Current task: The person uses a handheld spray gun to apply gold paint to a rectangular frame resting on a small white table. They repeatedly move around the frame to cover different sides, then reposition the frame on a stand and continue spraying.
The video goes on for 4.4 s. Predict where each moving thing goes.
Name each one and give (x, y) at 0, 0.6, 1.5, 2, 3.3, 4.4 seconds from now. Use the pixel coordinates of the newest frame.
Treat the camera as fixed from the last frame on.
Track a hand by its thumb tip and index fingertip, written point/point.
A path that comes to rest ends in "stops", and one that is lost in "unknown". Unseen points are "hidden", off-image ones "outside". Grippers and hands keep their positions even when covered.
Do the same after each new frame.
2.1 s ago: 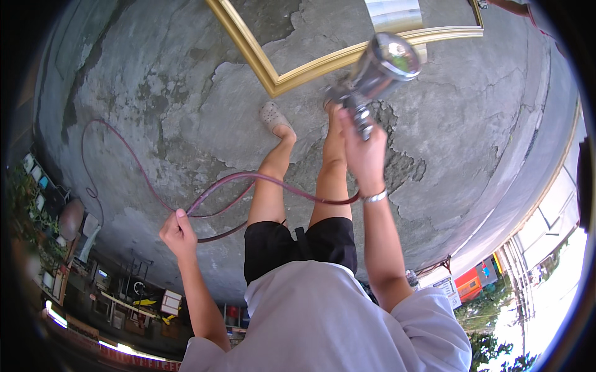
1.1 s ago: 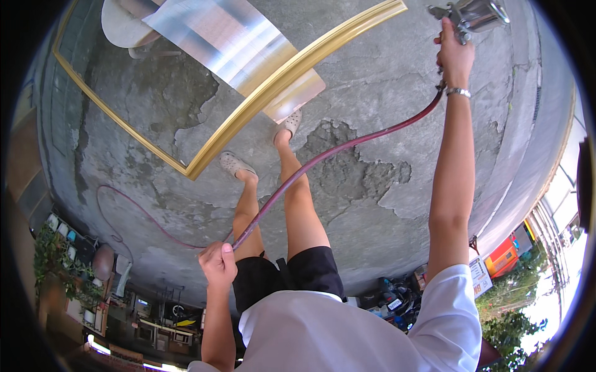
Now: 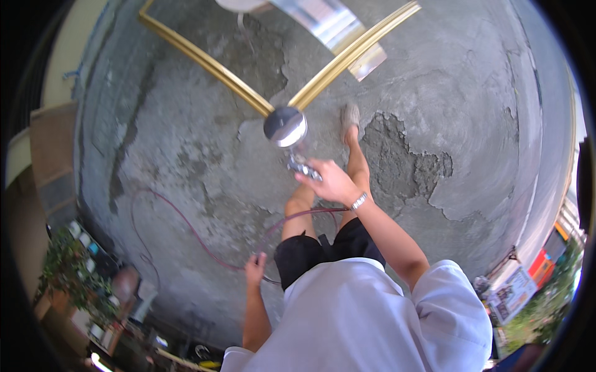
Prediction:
silver spray gun: (289, 139) (426, 258) (364, 348) (152, 280) hidden outside
red air hose: (284, 220) (304, 215) (264, 240) (206, 253) (134, 111) (140, 40)
left hand: (263, 252)/(260, 261) (263, 230)/(256, 234) (253, 271)/(259, 270) (185, 281)/(186, 280) (101, 134)/(100, 134) (94, 67)/(82, 77)
right hand: (300, 176)/(307, 170) (390, 284)/(398, 265) (339, 342)/(340, 319) (178, 284)/(190, 270) unknown

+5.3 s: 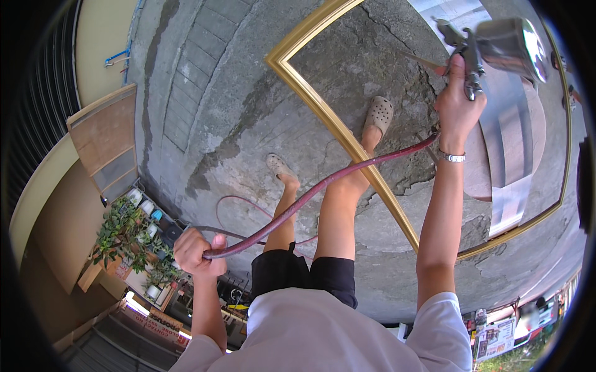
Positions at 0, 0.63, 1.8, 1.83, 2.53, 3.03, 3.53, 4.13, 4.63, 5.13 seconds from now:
silver spray gun: (490, 51) (443, 38) hidden hidden hidden (446, 51) (472, 23) (352, 99) outside hidden
red air hose: (317, 189) (329, 206) (443, 114) (441, 115) (412, 109) (289, 188) (252, 179) (221, 210) (304, 156) (434, 76)
left hand: (222, 232)/(204, 254) (218, 225)/(199, 253) (348, 173)/(307, 212) (342, 170)/(301, 209) (284, 169)/(243, 207) (177, 195)/(161, 226) (163, 195)/(153, 218) (152, 185)/(141, 206) (170, 179)/(149, 205) (230, 138)/(178, 176)
right hand: (448, 57)/(440, 71) (419, 74)/(416, 80) unknown

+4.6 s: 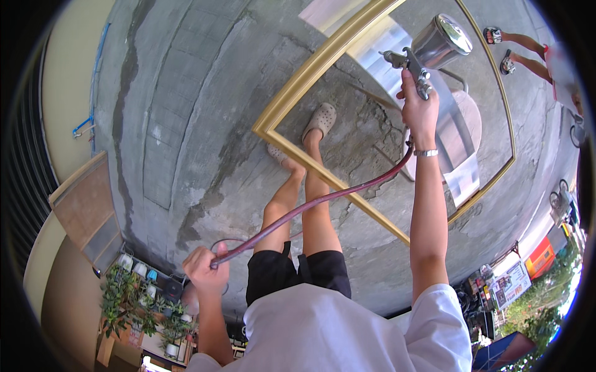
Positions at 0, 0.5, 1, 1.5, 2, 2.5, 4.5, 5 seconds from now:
silver spray gun: (428, 52) (473, 7) (509, 3) (442, 10) (277, 162) (285, 335) (239, 290) (251, 298)
red air hose: (312, 204) (381, 139) (414, 102) (345, 182) (254, 232) (312, 327) (292, 331) (303, 333)
left hand: (223, 243)/(211, 266) (287, 212)/(264, 240) (345, 186)/(321, 208) (248, 217)/(230, 236) (198, 215)/(190, 218) (238, 257)/(254, 255) (211, 284)/(212, 285) (225, 297)/(229, 296)
right hand: (403, 72)/(402, 89) (454, 11)/(449, 27) outside/(482, 1) (423, 32)/(428, 57) (266, 204)/(275, 198) (240, 333)/(255, 324) unknown

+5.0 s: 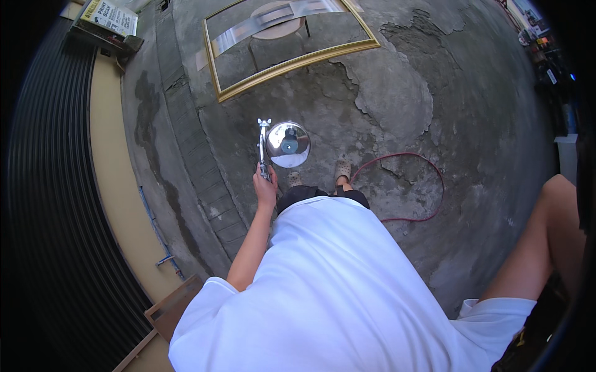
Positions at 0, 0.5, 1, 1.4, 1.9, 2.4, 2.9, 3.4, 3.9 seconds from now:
silver spray gun: (281, 146) (313, 107) (264, 96) (226, 115) (227, 117) (225, 115) (224, 110) (213, 123) (250, 121)
red air hose: (424, 157) (392, 166) (289, 219) (284, 188) (276, 215) (279, 216) (349, 257) (352, 259) (306, 162)
left hand: (257, 164)/(272, 175) (287, 149)/(300, 160) (275, 158)/(293, 147) (264, 197)/(237, 194) unknown

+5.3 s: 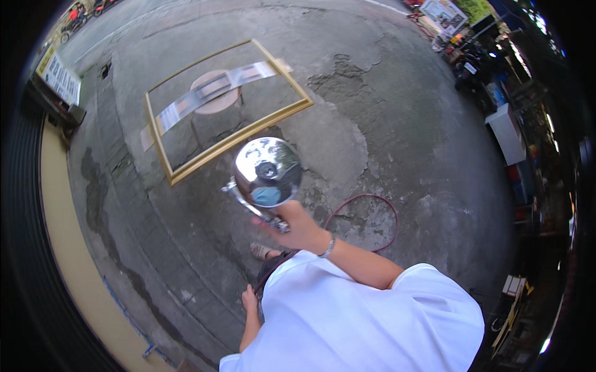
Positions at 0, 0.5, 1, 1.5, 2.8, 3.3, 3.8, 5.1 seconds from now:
silver spray gun: (263, 181) (305, 167) (286, 137) (311, 113) (221, 193) (253, 158) (257, 159) (197, 185)
red air hose: (275, 267) (284, 255) (268, 244) (282, 225) (183, 243) (197, 222) (195, 215) (161, 231)
left hand: (249, 283)/(256, 295) (236, 263)/(239, 274) (244, 256)/(239, 263) (245, 238)/(240, 243) (145, 237)/(144, 247) (171, 236)/(165, 243) (169, 230)/(164, 237) (131, 235)/(129, 246)
right hand: (257, 222)/(253, 201) (282, 203)/(286, 197) (277, 173)/(277, 158) (296, 139)/(297, 136) (202, 209)/(209, 212) (241, 174)/(247, 181) (245, 168)/(251, 175) (185, 200)/(191, 206)

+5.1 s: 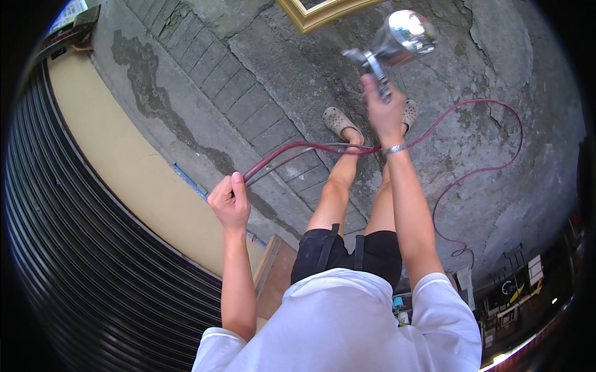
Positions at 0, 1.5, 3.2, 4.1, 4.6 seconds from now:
silver spray gun: (391, 48) (500, 29) hidden (513, 32) (435, 29)
red air hose: (307, 144) (433, 80) (530, 57) (449, 89) (360, 127)
left hand: (236, 172)/(237, 192) (381, 103)/(374, 128) (521, 68)/(520, 78) (392, 97)/(382, 120) (284, 159)/(278, 181)
right hand: (364, 78)/(368, 86) (484, 32)/(480, 41) unknown

